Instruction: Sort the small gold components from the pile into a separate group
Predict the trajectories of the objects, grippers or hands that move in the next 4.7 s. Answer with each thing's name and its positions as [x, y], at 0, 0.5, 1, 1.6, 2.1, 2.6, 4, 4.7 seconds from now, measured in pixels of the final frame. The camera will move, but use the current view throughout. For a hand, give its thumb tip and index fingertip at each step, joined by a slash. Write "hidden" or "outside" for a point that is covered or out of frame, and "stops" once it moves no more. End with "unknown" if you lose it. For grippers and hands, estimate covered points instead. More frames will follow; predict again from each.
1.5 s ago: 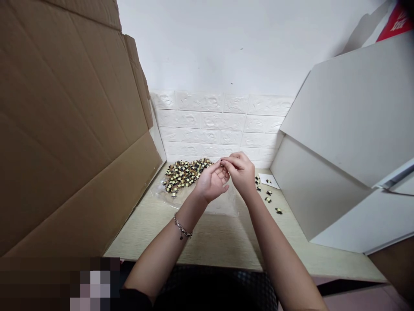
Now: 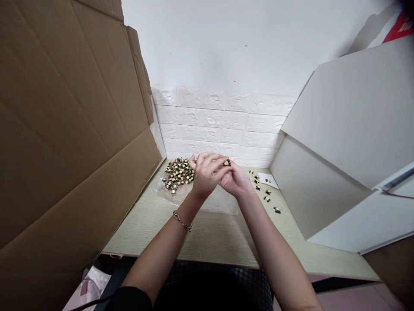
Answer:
small gold and black clip: [227, 162] [216, 156] [220, 159] [220, 159] stops
left hand: [230, 165]/[231, 160] [221, 159]/[218, 152] [224, 161]/[221, 155] [224, 162]/[221, 156] [225, 162]/[222, 156] [225, 164]/[223, 157] [228, 167]/[227, 160] [226, 164]/[223, 158]
right hand: [223, 158]/[221, 158] [236, 152]/[228, 154] [229, 155]/[225, 155] [229, 155]/[226, 157] [231, 156]/[227, 158] [229, 156]/[228, 159] [236, 153]/[233, 156] [237, 154]/[233, 158]

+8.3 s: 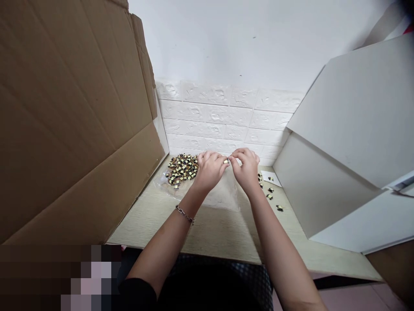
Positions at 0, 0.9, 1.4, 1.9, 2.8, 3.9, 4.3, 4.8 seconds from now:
small gold and black clip: [227, 161] [228, 149] [229, 138] [234, 138] [233, 141] [231, 137] [229, 135] [226, 133]
left hand: [228, 163]/[227, 161] [227, 138]/[229, 140] [228, 133]/[232, 137] [234, 136]/[241, 137] [235, 137]/[237, 143] [229, 140]/[231, 132] [228, 139]/[230, 130] [229, 137]/[228, 130]
right hand: [230, 157]/[229, 161] [237, 131]/[232, 131] [239, 134]/[234, 134] [242, 139]/[234, 138] [241, 140]/[235, 141] [232, 138]/[227, 145] stops

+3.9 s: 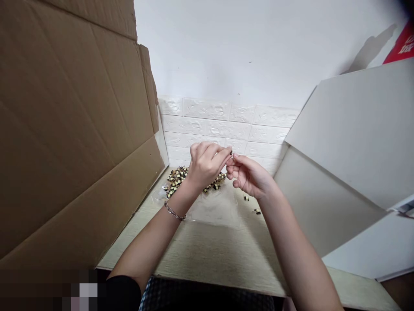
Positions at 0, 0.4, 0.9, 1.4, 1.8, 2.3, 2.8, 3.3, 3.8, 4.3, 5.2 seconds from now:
small gold and black clip: [231, 155] [229, 153] [226, 151] [229, 152] [230, 151] [233, 157] [233, 164] [231, 167] [233, 167] [233, 166] [231, 161]
left hand: [229, 158]/[230, 150] [228, 157]/[229, 148] [229, 155]/[228, 148] [231, 156]/[231, 147] [233, 156]/[234, 148] [234, 161]/[237, 154] [234, 166]/[238, 162] [233, 165]/[238, 170] [233, 168]/[238, 170] [232, 165]/[238, 167] [230, 161]/[235, 162]
right hand: [232, 156]/[228, 163] [229, 158]/[228, 163] [232, 156]/[230, 162] [240, 155]/[237, 161] [241, 155]/[239, 163] [242, 159]/[240, 167] [242, 166]/[245, 175] [247, 160]/[242, 167] [246, 158]/[241, 165] [242, 159]/[238, 165] [239, 159]/[237, 166]

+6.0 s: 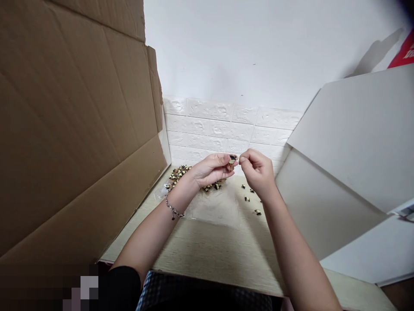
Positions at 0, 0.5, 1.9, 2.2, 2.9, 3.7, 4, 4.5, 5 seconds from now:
small gold and black clip: [233, 159] [232, 160] [234, 158] [233, 159] [229, 154] [230, 156] [230, 156] [228, 150] [230, 152]
left hand: [231, 157]/[233, 161] [231, 159]/[234, 158] [233, 158]/[235, 158] [234, 160]/[234, 155] [232, 159]/[231, 152] [233, 159]/[233, 153] [233, 160]/[232, 154] [232, 154]/[229, 149] [234, 155]/[232, 151]
right hand: [242, 159]/[242, 167] [252, 154]/[250, 158] [239, 160]/[236, 161] [254, 151]/[241, 159] [236, 156]/[234, 159] [239, 153]/[235, 156] [240, 154]/[237, 158] [241, 152]/[237, 151] [238, 152]/[234, 151]

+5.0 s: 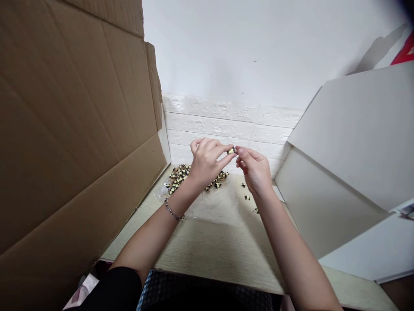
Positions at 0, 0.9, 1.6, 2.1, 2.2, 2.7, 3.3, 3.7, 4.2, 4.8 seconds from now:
small gold and black clip: [232, 150] [233, 152] [231, 151] [232, 151] [232, 151] [233, 152] [235, 154] [234, 156] [230, 157] [224, 160]
left hand: [236, 154]/[233, 149] [236, 155]/[234, 149] [235, 154]/[233, 149] [235, 154]/[232, 150] [235, 154]/[233, 150] [236, 155]/[233, 150] [236, 157]/[236, 152] [235, 159]/[235, 155] [231, 160]/[231, 157] [223, 161]/[222, 163]
right hand: [240, 150]/[235, 149] [243, 149]/[239, 152] [244, 151]/[241, 155] [240, 150]/[237, 154] [240, 150]/[236, 153] [241, 149]/[237, 152] [241, 151]/[240, 158] [239, 152]/[239, 159] [235, 154]/[234, 160] [225, 162]/[222, 162]

